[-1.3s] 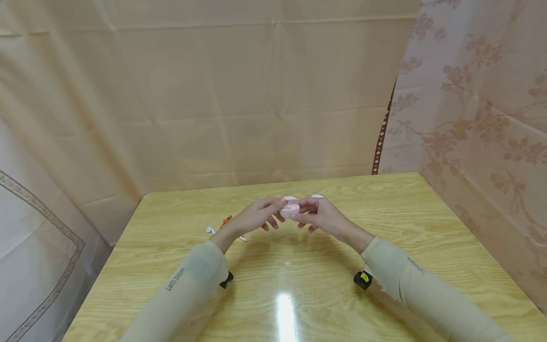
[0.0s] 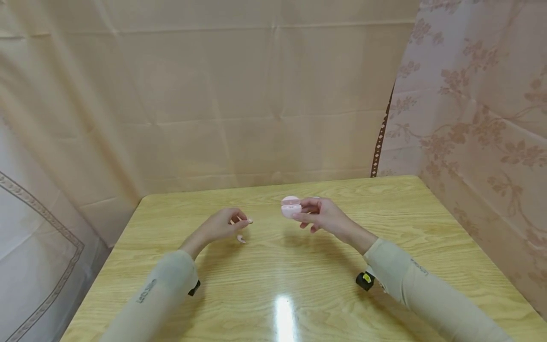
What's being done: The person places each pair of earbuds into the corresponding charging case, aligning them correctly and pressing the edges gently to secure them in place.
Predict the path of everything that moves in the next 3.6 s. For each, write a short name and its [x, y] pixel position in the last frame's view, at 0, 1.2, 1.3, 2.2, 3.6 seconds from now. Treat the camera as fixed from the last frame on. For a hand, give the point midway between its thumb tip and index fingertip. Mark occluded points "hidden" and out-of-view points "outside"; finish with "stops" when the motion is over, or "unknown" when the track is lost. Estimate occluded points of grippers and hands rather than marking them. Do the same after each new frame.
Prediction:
pink earbud: [241, 239] [243, 237] [243, 238] [243, 238] [249, 226]
left hand: [249, 223] [243, 240] [243, 240] [244, 240] [251, 228]

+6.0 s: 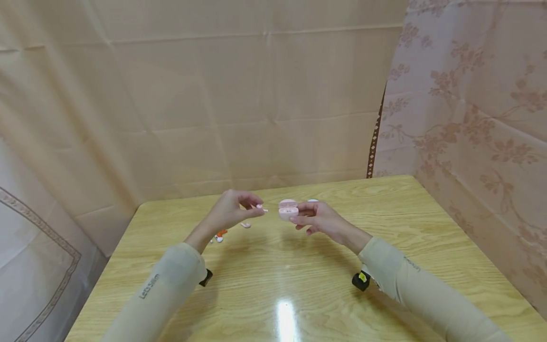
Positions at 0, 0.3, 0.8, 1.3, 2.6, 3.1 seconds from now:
pink earbud: [262, 208] [264, 206] [271, 206] [273, 207] stops
left hand: [264, 210] [268, 207] [274, 209] [277, 211] stops

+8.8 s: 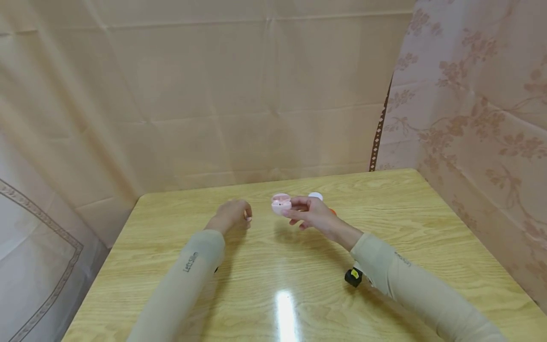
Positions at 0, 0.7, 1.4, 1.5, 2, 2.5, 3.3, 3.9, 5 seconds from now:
pink earbud: [249, 219] [248, 221] [248, 220] [248, 220] [249, 220] [249, 219] [252, 212] [255, 209] [260, 201]
left hand: [250, 222] [249, 224] [248, 224] [248, 223] [248, 222] [248, 221] [254, 216] [259, 215] [264, 205]

